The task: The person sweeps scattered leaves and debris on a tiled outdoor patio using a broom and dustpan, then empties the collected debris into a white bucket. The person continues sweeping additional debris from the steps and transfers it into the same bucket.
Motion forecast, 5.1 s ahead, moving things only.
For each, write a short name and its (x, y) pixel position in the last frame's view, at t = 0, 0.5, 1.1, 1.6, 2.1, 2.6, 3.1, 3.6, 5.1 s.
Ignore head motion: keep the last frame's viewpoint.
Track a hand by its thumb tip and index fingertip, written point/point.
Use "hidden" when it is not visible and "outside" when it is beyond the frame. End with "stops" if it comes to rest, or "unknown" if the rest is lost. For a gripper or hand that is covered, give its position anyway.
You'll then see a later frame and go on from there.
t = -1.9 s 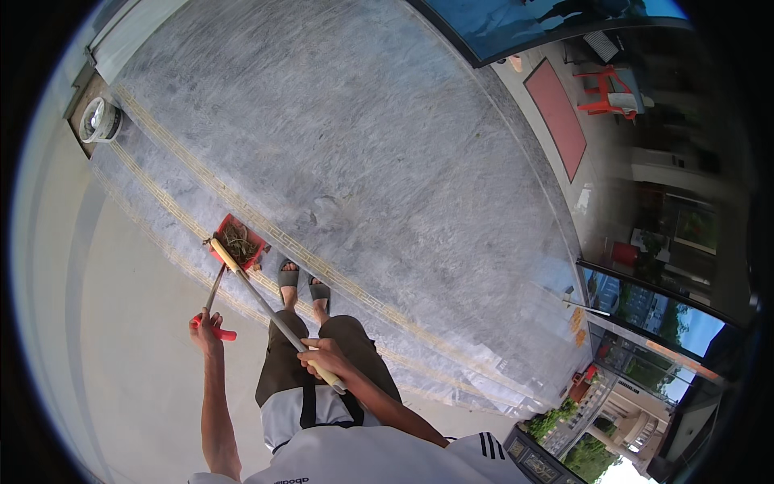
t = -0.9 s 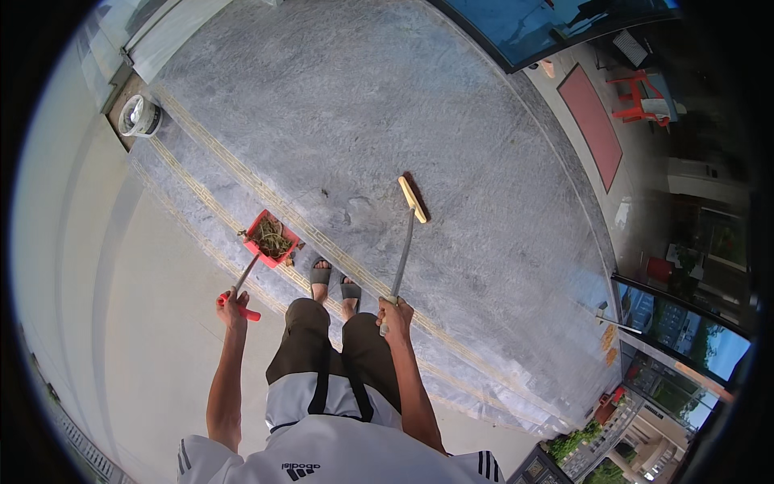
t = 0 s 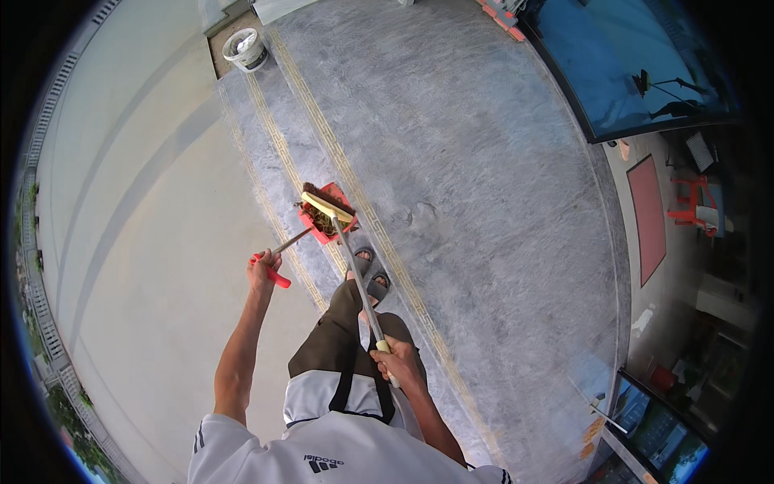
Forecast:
broom with yellow head and metal handle: (329, 207) (352, 157) (306, 228) (333, 272) (385, 337) (396, 353) (362, 300) (363, 286) (351, 287)
red long-handled dustpan: (327, 215) (318, 229) (283, 235) (312, 249) (332, 266) (318, 265) (285, 242) stops
pile of dry leaves and debris: (322, 218) (317, 229) (283, 238) (309, 247) (331, 266) (316, 265) (284, 244) stops
left hand: (268, 250)/(266, 252) (265, 254)/(266, 257) (261, 252)/(260, 255) (256, 256)/(257, 259) (258, 270)/(260, 275) (236, 278)/(239, 283) (217, 269)/(220, 273) (221, 261)/(223, 266) (235, 265)/(232, 266)
right hand: (372, 353)/(372, 345) (359, 285)/(367, 278) (299, 363)/(310, 352) (298, 380)/(299, 382) (330, 414)/(330, 415) (346, 397)/(344, 398) (316, 351)/(314, 354) (314, 348)/(314, 349) (318, 314)/(318, 317)

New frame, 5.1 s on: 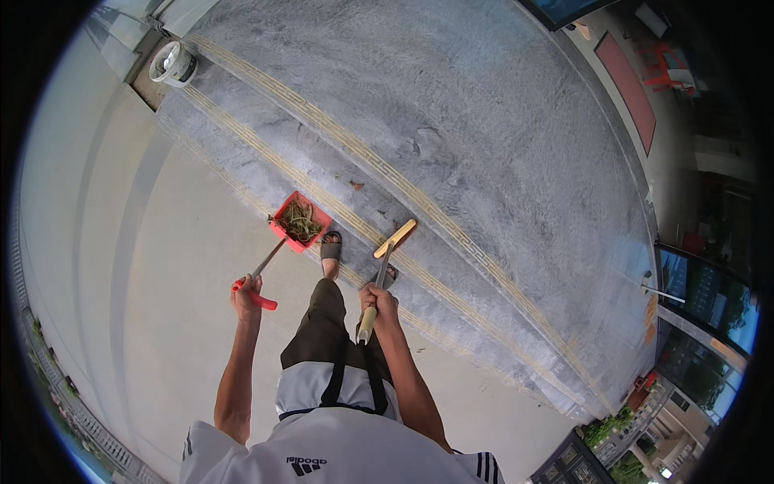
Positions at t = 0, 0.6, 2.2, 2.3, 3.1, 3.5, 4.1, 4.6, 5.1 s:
broom with yellow head and metal handle: (395, 238) (313, 194) (262, 241) (263, 238) (227, 279) (237, 297) (239, 274) (242, 277) (256, 272)
red long-handled dustpan: (300, 223) (257, 207) (235, 268) (234, 268) (220, 279) (224, 275) (216, 283) (223, 277) (225, 278)
pile of dry leaves and debris: (299, 223) (256, 207) (234, 268) (232, 268) (218, 281) (222, 276) (215, 283) (223, 279) (223, 279)
left hand: (248, 276)/(245, 279) (238, 262)/(235, 265) (216, 348)/(220, 348) (215, 347)/(219, 347) (205, 338)/(206, 340) (208, 336)/(209, 338) (207, 335)/(208, 336) (209, 335)/(209, 335) (203, 338)/(205, 338)
right hand: (371, 287)/(372, 289) (309, 281)/(312, 285) (351, 334)/(351, 335) (352, 334)/(352, 335) (280, 377)/(280, 371) (284, 388)/(284, 385) (301, 386)/(297, 377) (291, 390)/(294, 375) (293, 375)/(294, 372)

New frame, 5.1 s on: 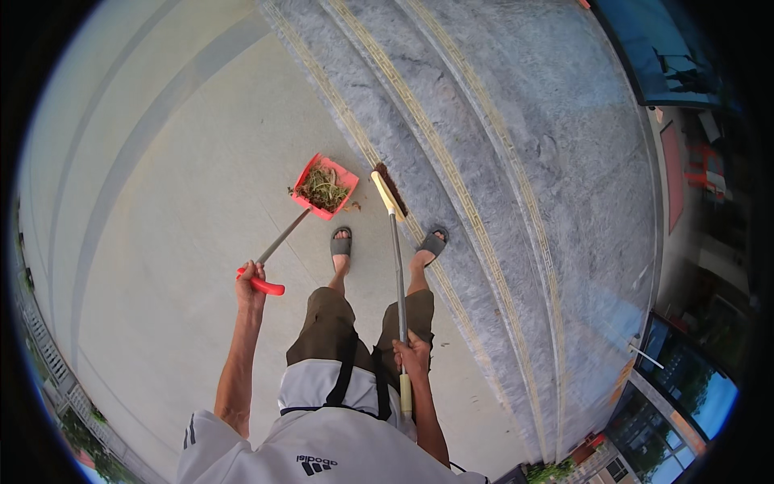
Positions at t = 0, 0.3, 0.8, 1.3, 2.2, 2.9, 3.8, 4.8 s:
broom with yellow head and metal handle: (388, 194) (405, 199) (400, 188) (415, 139) (369, 191) (367, 215) (301, 137) (252, 148)
red long-handled dustpan: (324, 188) (299, 188) (297, 173) (339, 158) (316, 148) (301, 132) (283, 128) (240, 133)
pile of dry leaves and debris: (322, 188) (298, 189) (296, 175) (336, 158) (315, 148) (301, 132) (280, 130) (235, 134)
left hand: (250, 260)/(251, 262) (236, 257)/(237, 260) (248, 236)/(246, 237) (283, 203)/(277, 202) (258, 180)/(255, 177) (272, 145)/(265, 146) (251, 156)/(244, 156) (232, 165)/(224, 166)
right hand: (395, 341)/(395, 337) (401, 325)/(402, 325) (396, 281)/(396, 284) (393, 224)/(394, 231) (352, 300)/(352, 306) (346, 286)/(343, 290) (293, 260)/(294, 265) (285, 249)/(287, 253)

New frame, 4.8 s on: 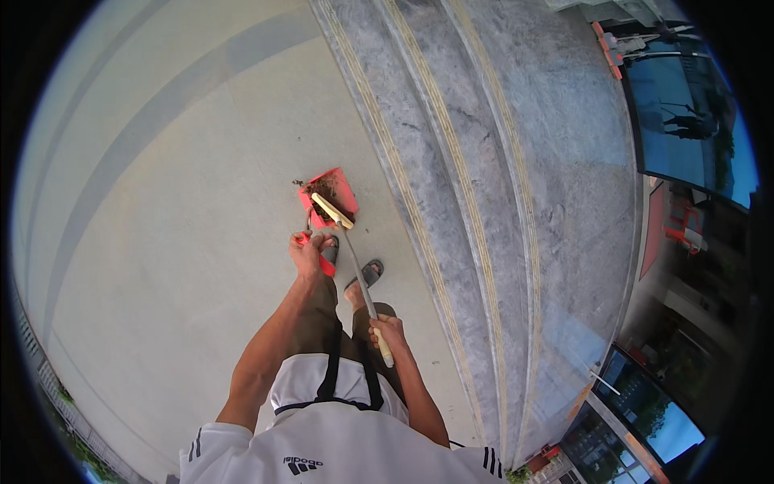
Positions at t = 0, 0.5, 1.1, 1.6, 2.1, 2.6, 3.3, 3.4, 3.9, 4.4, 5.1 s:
broom with yellow head and metal handle: (333, 211) (394, 227) (307, 193) (354, 146) (302, 159) (296, 90) (296, 204) (294, 199) (252, 168) (270, 182) (331, 126)
red long-handled dustpan: (328, 200) (322, 196) (311, 197) (297, 197) (296, 185) (292, 191) (281, 205) (281, 209) (276, 230) (279, 223) (294, 148)
pile of dry leaves and debris: (322, 200) (318, 197) (304, 199) (293, 195) (292, 177) (287, 190) (275, 212) (280, 215) (277, 232) (278, 226) (293, 147)
left hand: (319, 235)/(309, 233) (287, 238)/(279, 234) (287, 239)/(278, 234) (269, 249)/(262, 249) (275, 253)/(268, 255) (274, 268)/(272, 272) (284, 266)/(282, 272) (286, 271)/(283, 276) (285, 281)/(285, 288) (291, 269)/(290, 278) (262, 215)/(260, 219)
right hand: (370, 320)/(371, 322) (380, 326)/(381, 328) (340, 311)/(341, 316) (369, 267)/(372, 272) (388, 247)/(386, 250) (356, 171)/(363, 174) (395, 270)/(399, 269) (393, 274)/(396, 275) (342, 247)/(345, 244) (358, 241)/(357, 233) (437, 226)/(435, 207)

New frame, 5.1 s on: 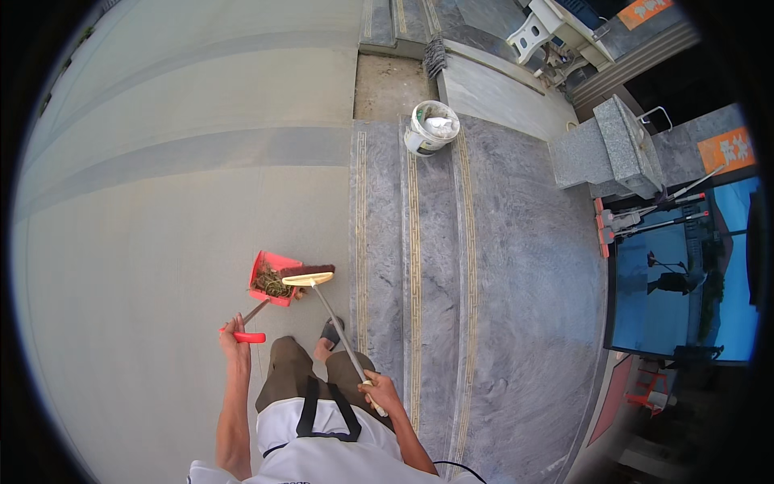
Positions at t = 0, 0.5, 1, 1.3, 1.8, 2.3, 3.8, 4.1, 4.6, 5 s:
broom with yellow head and metal handle: (307, 277) (376, 190) (412, 202) (410, 210) (404, 216) (407, 224) (404, 217) (402, 212) stops
red long-handled dustpan: (275, 280) (376, 131) (478, 46) (469, 69) (481, 75) (488, 76) (477, 78) (479, 68) (471, 80) (489, 65)
pile of dry leaves and debris: (272, 283) (371, 134) (475, 45) (467, 69) (477, 84) (441, 121) stops
left hand: (232, 320)/(228, 321) (299, 161)/(288, 159) (412, 92)/(403, 85) (398, 117)/(394, 112) (387, 120)/(392, 117) (394, 105)/(400, 102) (388, 130)/(392, 128) (396, 104)/(400, 102) (377, 157)/(378, 154) (396, 109)/(395, 106)
right hand: (360, 388)/(366, 370) (388, 362)/(389, 346) (387, 321)/(392, 316) (377, 317)/(380, 313) (373, 324)/(374, 319) (372, 334)/(375, 329) (370, 319)/(371, 320) (366, 309)/(368, 310) (360, 303)/(365, 308) (362, 303)/(371, 305)

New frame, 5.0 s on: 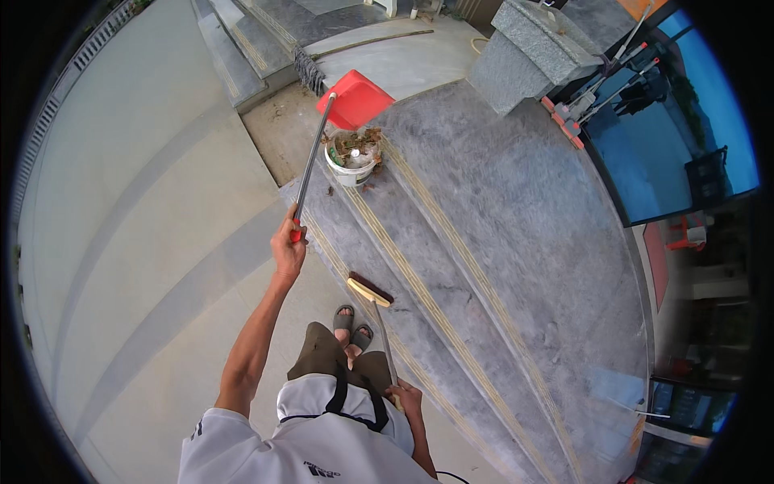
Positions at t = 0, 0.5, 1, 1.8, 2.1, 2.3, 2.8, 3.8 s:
broom with yellow head and metal handle: (370, 290) (383, 267) (355, 233) (350, 214) (337, 178) (328, 167) (302, 158) (312, 158)
red long-handled dustpan: (354, 100) (291, 144) (283, 164) (297, 145) (301, 151) (299, 150) (281, 145) (289, 148)
left hand: (300, 229)/(296, 229) (242, 249)/(236, 255) (228, 209)/(224, 213) (265, 143)/(262, 149) (264, 144)/(263, 150) (265, 145)/(264, 151) (261, 145)/(259, 150) (252, 150)/(254, 166)
right hand: (391, 388)/(399, 378) (396, 360)/(400, 354) (344, 308)/(351, 310) (337, 276)/(336, 278) (331, 245)/(328, 247) (313, 220)/(311, 223) (302, 221)/(297, 224) (307, 231)/(305, 232)

